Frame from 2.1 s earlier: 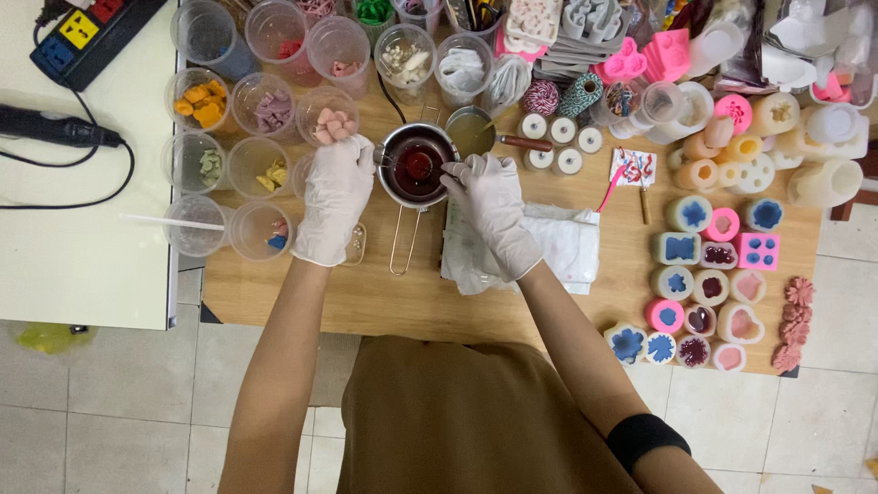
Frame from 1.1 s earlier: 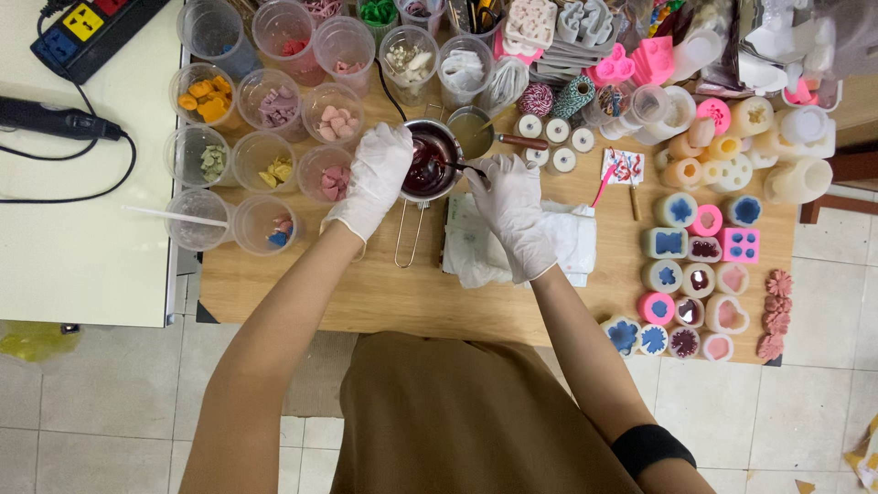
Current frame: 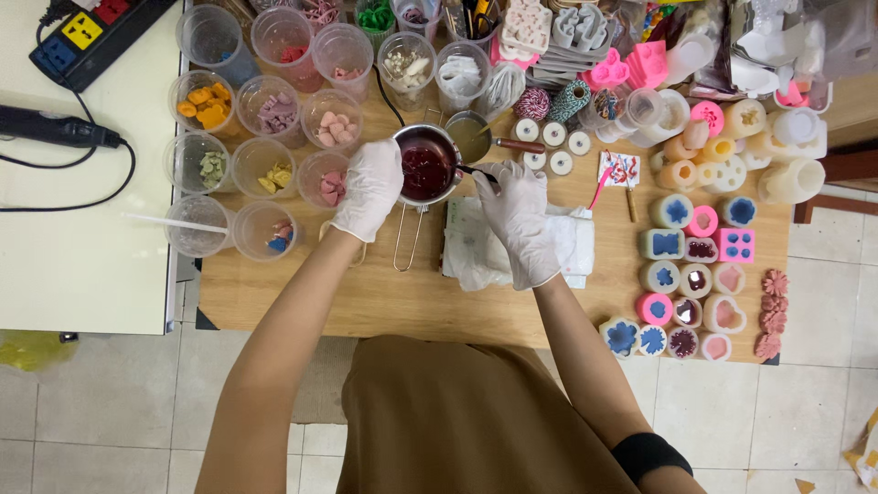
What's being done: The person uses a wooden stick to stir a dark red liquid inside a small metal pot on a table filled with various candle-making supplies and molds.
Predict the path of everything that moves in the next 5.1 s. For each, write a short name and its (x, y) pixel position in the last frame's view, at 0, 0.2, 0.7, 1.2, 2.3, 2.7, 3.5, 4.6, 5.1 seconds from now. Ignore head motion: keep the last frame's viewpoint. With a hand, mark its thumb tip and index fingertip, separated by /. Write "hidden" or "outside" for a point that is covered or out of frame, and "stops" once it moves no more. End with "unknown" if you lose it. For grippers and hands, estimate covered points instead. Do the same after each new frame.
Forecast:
black tweezers: (475, 172) (476, 169) (458, 144) (459, 160) (649, 198) (630, 177) (629, 185) (605, 184) (603, 183)
left hand: (395, 154)/(393, 157) (399, 150)/(390, 159) (379, 216)/(372, 213) (381, 284)/(379, 276) (480, 322)/(474, 303) (511, 332)/(503, 318) (542, 336)/(533, 319) stops
right hand: (476, 176)/(482, 170) (476, 175)/(483, 170) (463, 151)/(478, 156) (459, 171)/(474, 176) (650, 201)/(653, 202) (632, 183)/(639, 178) (631, 191)/(640, 188) (606, 190)/(611, 186) (605, 189)/(610, 186)

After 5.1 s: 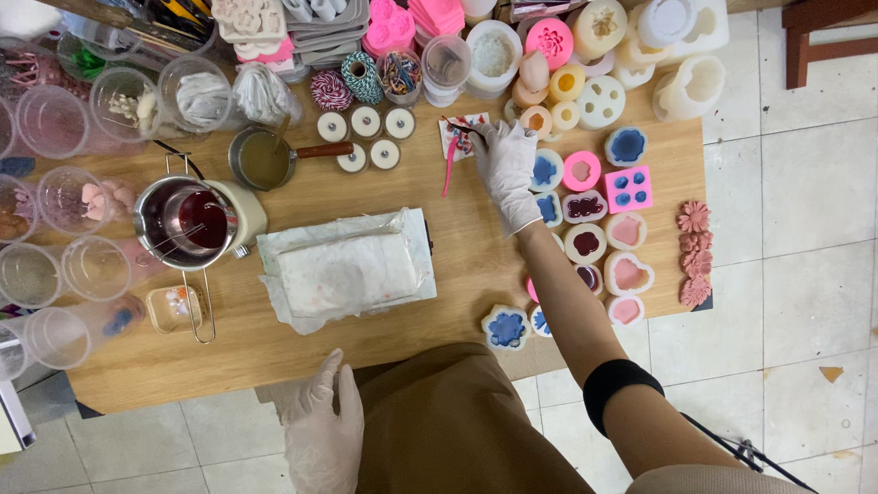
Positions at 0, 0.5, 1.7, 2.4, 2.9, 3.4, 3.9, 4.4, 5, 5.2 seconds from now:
black tweezers: (468, 130) (470, 134) (481, 151) (504, 168) (476, 154) (490, 157) (490, 158) (489, 155) (475, 144) (473, 144)
pink plastic spatula: (449, 166) (449, 166) (449, 166) (449, 163) (456, 185) (457, 201) stops
left hand: (348, 372)/(335, 354) (347, 372)/(334, 355) (350, 369)/(337, 352) (446, 183)/(445, 181) (457, 206)/(456, 204) (488, 256)/(488, 247) (497, 292)/(494, 286) (489, 300)/(487, 293) (481, 300)/(480, 291) (481, 302)/(478, 294)
right hand: (471, 138)/(479, 131) (473, 142)/(481, 133) (480, 152)/(488, 153) (511, 172)/(517, 169) (477, 158)/(485, 157) (490, 161)/(503, 159) (490, 162)/(502, 160) (490, 161)/(500, 159) (476, 151)/(486, 145) (472, 148)/(480, 142)

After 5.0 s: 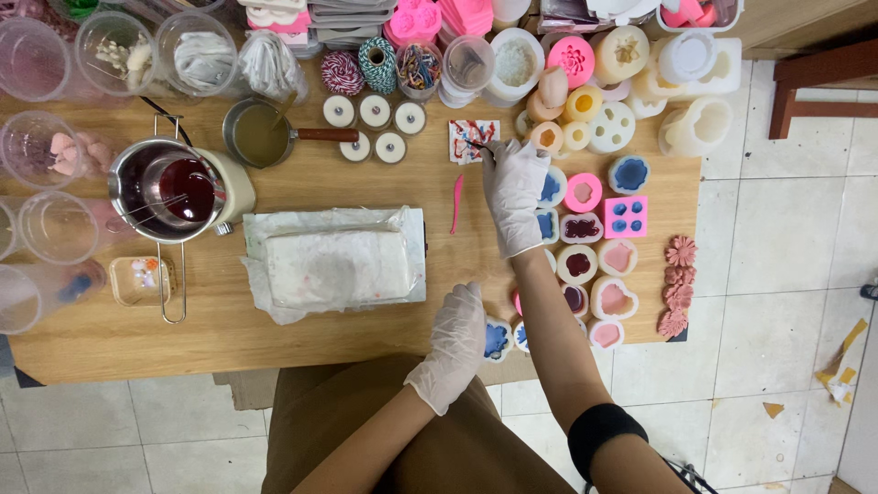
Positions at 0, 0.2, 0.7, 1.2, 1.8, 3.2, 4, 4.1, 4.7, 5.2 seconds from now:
left hand: (470, 307)/(470, 298) (469, 310)/(468, 301) (470, 313)/(470, 304) (465, 316)/(466, 307) (458, 315)/(460, 308) (466, 320)/(462, 311) (458, 323)/(458, 317) stops

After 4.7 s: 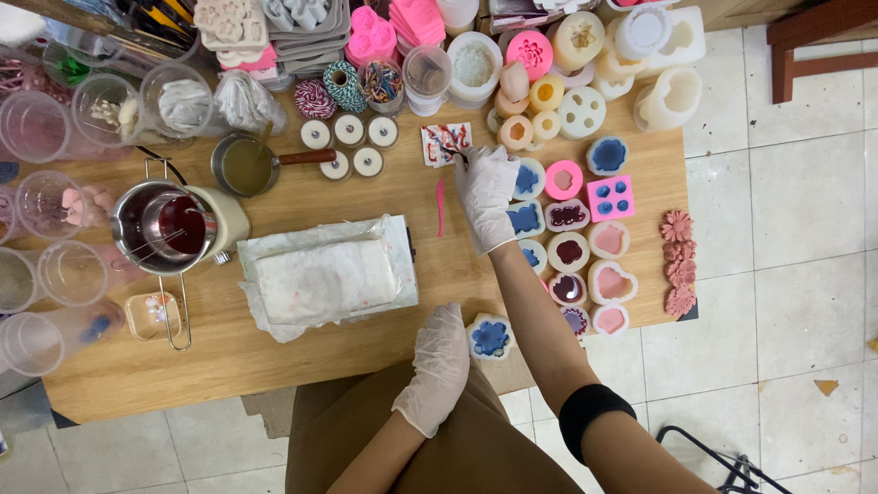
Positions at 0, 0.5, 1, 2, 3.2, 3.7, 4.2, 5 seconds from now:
black tweezers: (456, 152) (453, 163) (469, 155) (470, 155) (479, 151) (481, 150) (460, 148) (469, 136)
left hand: (453, 326)/(454, 317) (456, 325)/(456, 319) (455, 326)/(455, 319) (452, 329)/(452, 323) (485, 192)/(470, 184) (470, 217)/(478, 180) (475, 215)/(474, 190) (474, 243)/(477, 209)
right hand: (457, 157)/(469, 157) (455, 167)/(467, 168) (470, 160)/(481, 158) (474, 162)/(484, 158) (482, 155)/(490, 151) (484, 155)/(493, 150) (461, 154)/(470, 146) (472, 143)/(483, 137)

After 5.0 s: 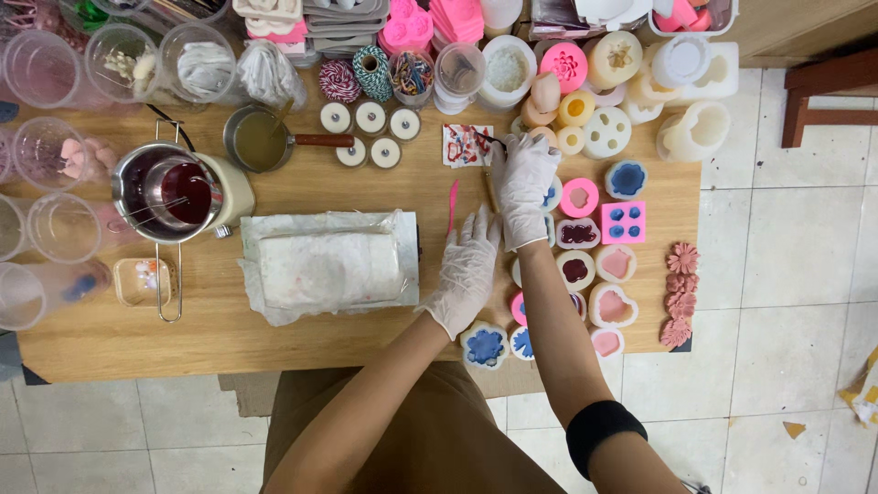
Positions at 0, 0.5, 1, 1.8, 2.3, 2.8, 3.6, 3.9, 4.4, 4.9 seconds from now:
black tweezers: (492, 140) (485, 144) (499, 140) (507, 145) (495, 160) (493, 151) (476, 178) (475, 174) (478, 198) (478, 198)
left hand: (484, 250)/(492, 216) (479, 290)/(482, 239) (463, 290)/(473, 245) (458, 293)/(467, 250) (456, 299)/(463, 255) (459, 305)/(464, 259) (466, 319)/(463, 270) (463, 340)/(454, 288) (351, 460)/(314, 470) outside
right hand: (495, 147)/(506, 144) (486, 150)/(497, 149) (498, 150)/(513, 145) (508, 153)/(524, 153) (496, 164)/(506, 162) (493, 160)/(509, 158) (476, 192)/(490, 190) (474, 189)/(488, 187) (473, 246)/(475, 234) (381, 305)/(386, 288)

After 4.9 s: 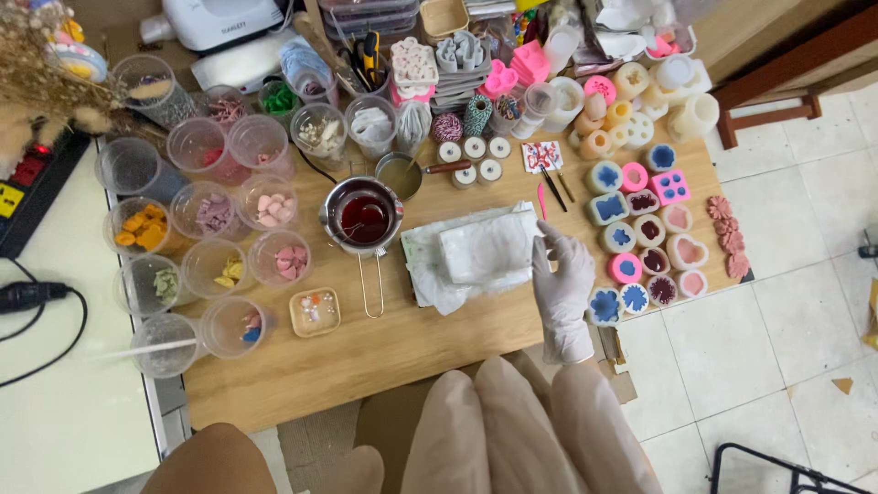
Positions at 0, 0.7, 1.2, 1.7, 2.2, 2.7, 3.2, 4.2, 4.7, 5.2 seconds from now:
pink plastic spatula: (542, 200) (533, 207) (545, 199) (399, 183) (374, 171) (386, 174) (393, 178) (390, 204) (393, 199) (389, 209)
left hand: (488, 427)/(458, 388) (374, 406)/(350, 401) (398, 331)/(370, 337) (368, 287)/(370, 293) (331, 272)/(344, 283) (330, 266)/(338, 271) (328, 265)/(339, 272) (328, 266)/(340, 274) stops
right hand: (534, 241)/(538, 224) (533, 221)/(539, 222) (552, 214)/(555, 206) (415, 184)/(417, 175) (381, 171)/(378, 161) (391, 173)/(394, 163) (403, 176)/(406, 170) (398, 205)/(403, 202) (403, 200)/(406, 196) (399, 209)/(407, 212)

